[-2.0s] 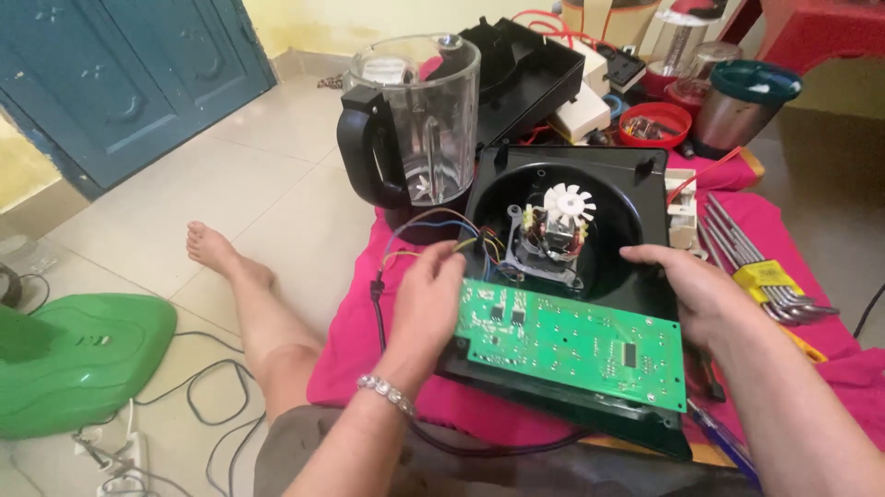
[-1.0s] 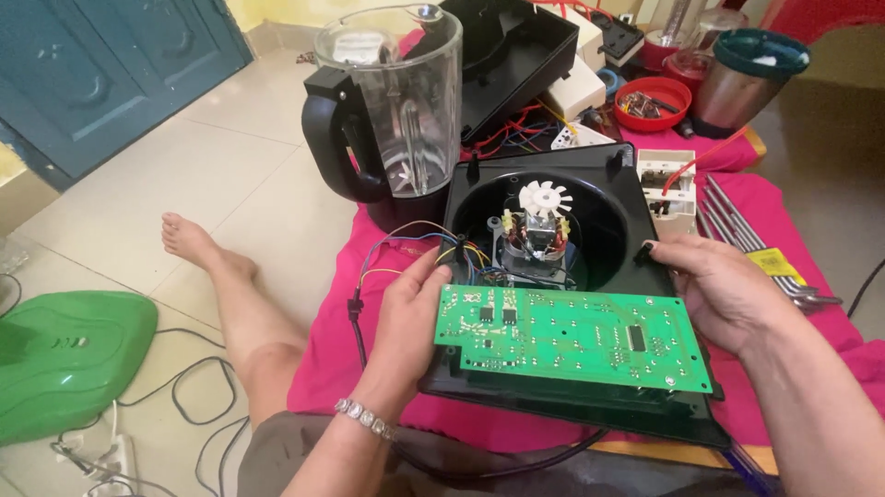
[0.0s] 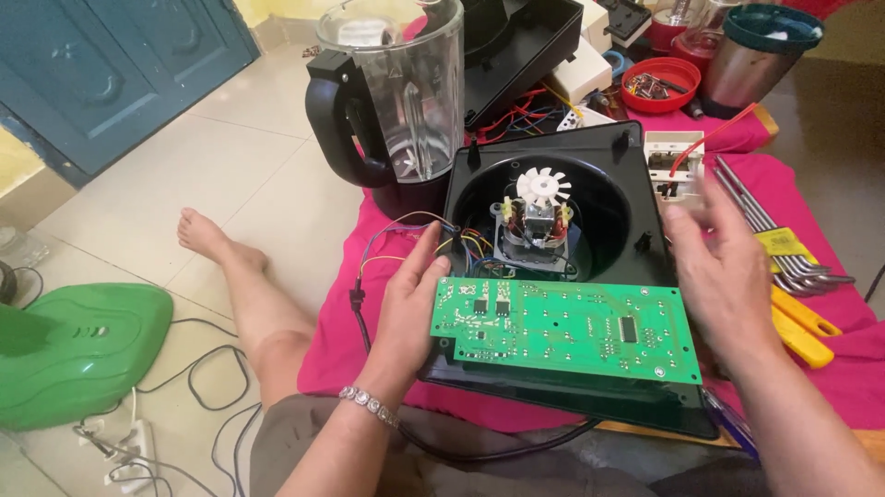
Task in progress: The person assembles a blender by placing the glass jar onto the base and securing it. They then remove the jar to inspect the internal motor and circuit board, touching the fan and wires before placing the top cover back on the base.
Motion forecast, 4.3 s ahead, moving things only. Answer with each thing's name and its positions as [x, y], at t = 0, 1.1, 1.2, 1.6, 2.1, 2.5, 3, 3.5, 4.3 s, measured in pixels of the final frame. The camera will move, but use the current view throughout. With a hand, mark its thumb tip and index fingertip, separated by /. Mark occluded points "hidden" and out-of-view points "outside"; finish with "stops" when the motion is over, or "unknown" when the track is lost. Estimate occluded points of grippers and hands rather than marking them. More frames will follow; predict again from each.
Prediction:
right hand: [673, 215]/[701, 176] [668, 213]/[679, 178] [671, 212]/[713, 158] [665, 214]/[676, 183] [663, 215]/[664, 198] [664, 215]/[645, 212] [669, 213]/[672, 186] [659, 214]/[648, 209] [658, 218]/[644, 214]

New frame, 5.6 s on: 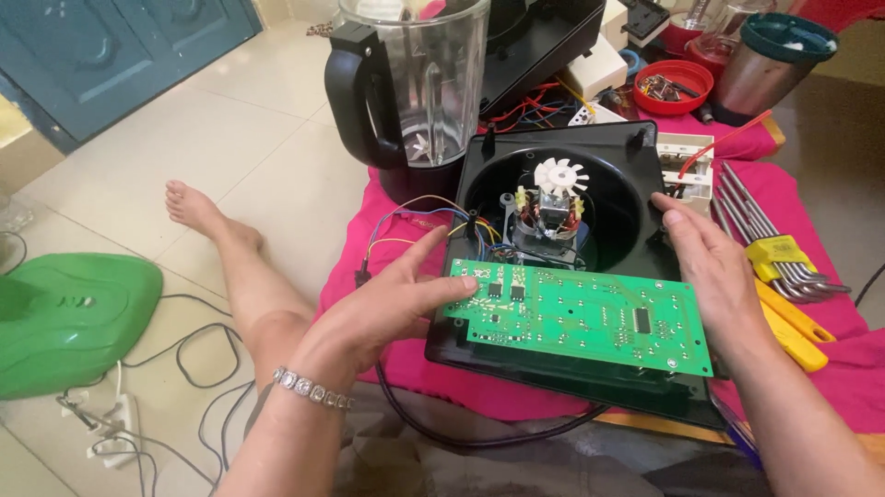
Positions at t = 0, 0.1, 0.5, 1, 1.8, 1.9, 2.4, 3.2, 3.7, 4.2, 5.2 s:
left hand: [468, 288]/[445, 229] [469, 287]/[446, 229] [474, 264]/[440, 229] [486, 249]/[448, 223] [475, 256]/[444, 219] [475, 254]/[442, 219] [475, 254]/[444, 218] [479, 251]/[447, 216] stops
right hand: [671, 220]/[656, 203] [672, 219]/[658, 204] [671, 225]/[655, 204] [657, 198]/[666, 175] [568, 252]/[559, 149] [565, 251]/[560, 148] [560, 220]/[561, 149] [619, 180]/[591, 181] [626, 181]/[568, 160] [665, 208]/[616, 219] [611, 252]/[557, 257]

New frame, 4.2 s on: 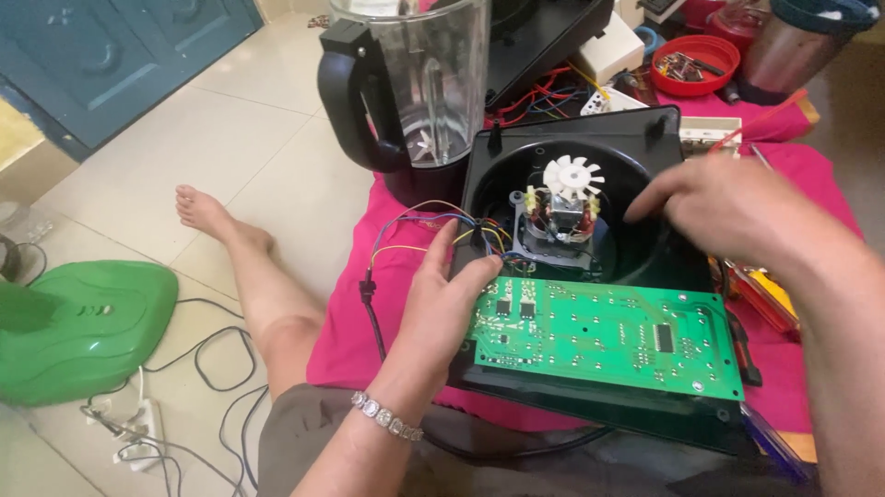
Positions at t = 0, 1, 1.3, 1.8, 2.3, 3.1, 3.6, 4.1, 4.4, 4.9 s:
right hand: [696, 210]/[639, 221] [635, 261]/[575, 264] [705, 207]/[649, 214] [576, 271]/[627, 148] [629, 238]/[630, 152] [676, 184]/[623, 188] [690, 173]/[626, 144] [692, 170]/[637, 161] [653, 191]/[592, 144] [643, 183]/[590, 126]

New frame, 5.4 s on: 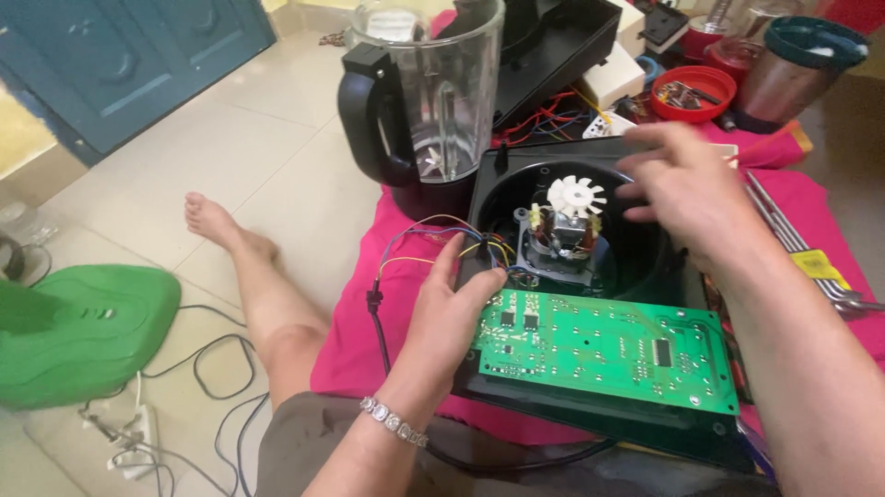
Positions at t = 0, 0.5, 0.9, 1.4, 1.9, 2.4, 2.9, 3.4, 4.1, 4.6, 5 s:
black plastic vented cover: [552, 54] [552, 54] [552, 54] [552, 54] [552, 54] [552, 54] [552, 54] [552, 54] [552, 54] [553, 34] outside
left hand: [496, 278]/[463, 237] [498, 278]/[464, 236] [498, 276]/[465, 236] [498, 277]/[464, 237] [498, 277]/[464, 236] [499, 279]/[466, 238] [498, 279]/[464, 238] [493, 246]/[447, 230] [465, 178]/[464, 179] [465, 173]/[467, 168] [529, 131]/[515, 92]
right hand: [639, 171]/[624, 136] [594, 180]/[582, 181] [594, 190]/[582, 184] [612, 171]/[607, 178] [679, 176]/[636, 180] [655, 188]/[597, 172] [661, 195]/[597, 190] [650, 166]/[641, 171] [528, 81]/[564, 101] [532, 80]/[558, 92] [681, 20]/[680, 16]

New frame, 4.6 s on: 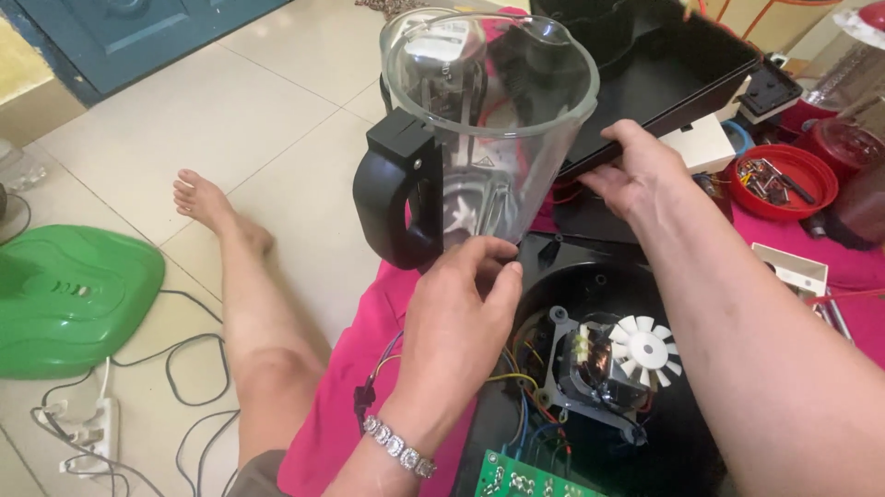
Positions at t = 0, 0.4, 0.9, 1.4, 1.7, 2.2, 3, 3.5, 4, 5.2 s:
black plastic vented cover: [636, 66] [866, 37] outside outside [826, 278] [797, 336] [768, 395] [765, 370] outside [716, 364]
left hand: [513, 275]/[515, 260] [623, 268]/[614, 208] outside [788, 487]/[778, 328] [518, 331]/[608, 314] [490, 339]/[504, 329] [429, 428]/[462, 435] [472, 462]/[520, 382] outside/[833, 483] [385, 451]/[210, 380]
right hand: [603, 126]/[626, 138] [847, 120]/[838, 106] outside outside outside outside outside outside outside outside

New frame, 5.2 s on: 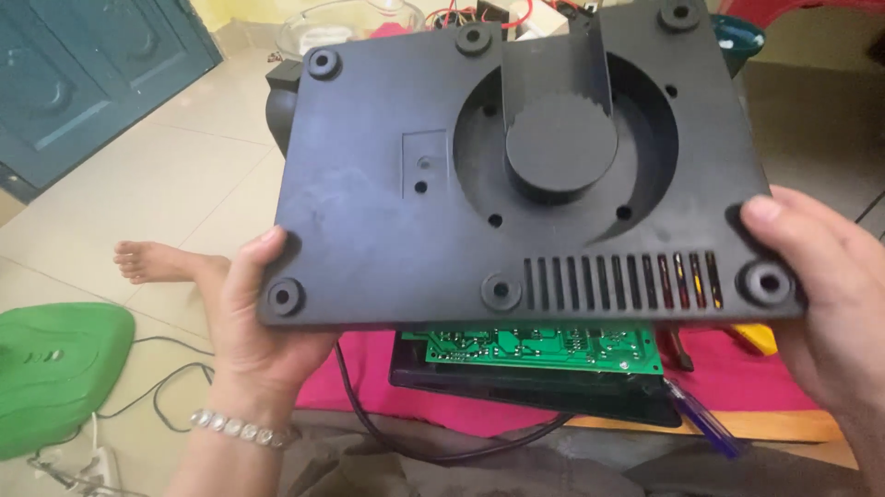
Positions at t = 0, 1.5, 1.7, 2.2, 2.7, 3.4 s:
black plastic vented cover: [514, 177] [560, 135] [573, 123] [617, 51] [707, 49] [647, 264]
left hand: [288, 225]/[181, 277] [273, 91]/[329, 101] [264, 84]/[349, 87] [184, 34]/[326, 14] [309, 84]/[389, 77] [478, 97]/[446, 87]
right hand: [766, 210]/[722, 222] [802, 110]/[747, 137] [820, 82]/[747, 100] [793, 104]/[720, 125] [826, 149]/[732, 170] [826, 157]/[807, 159]

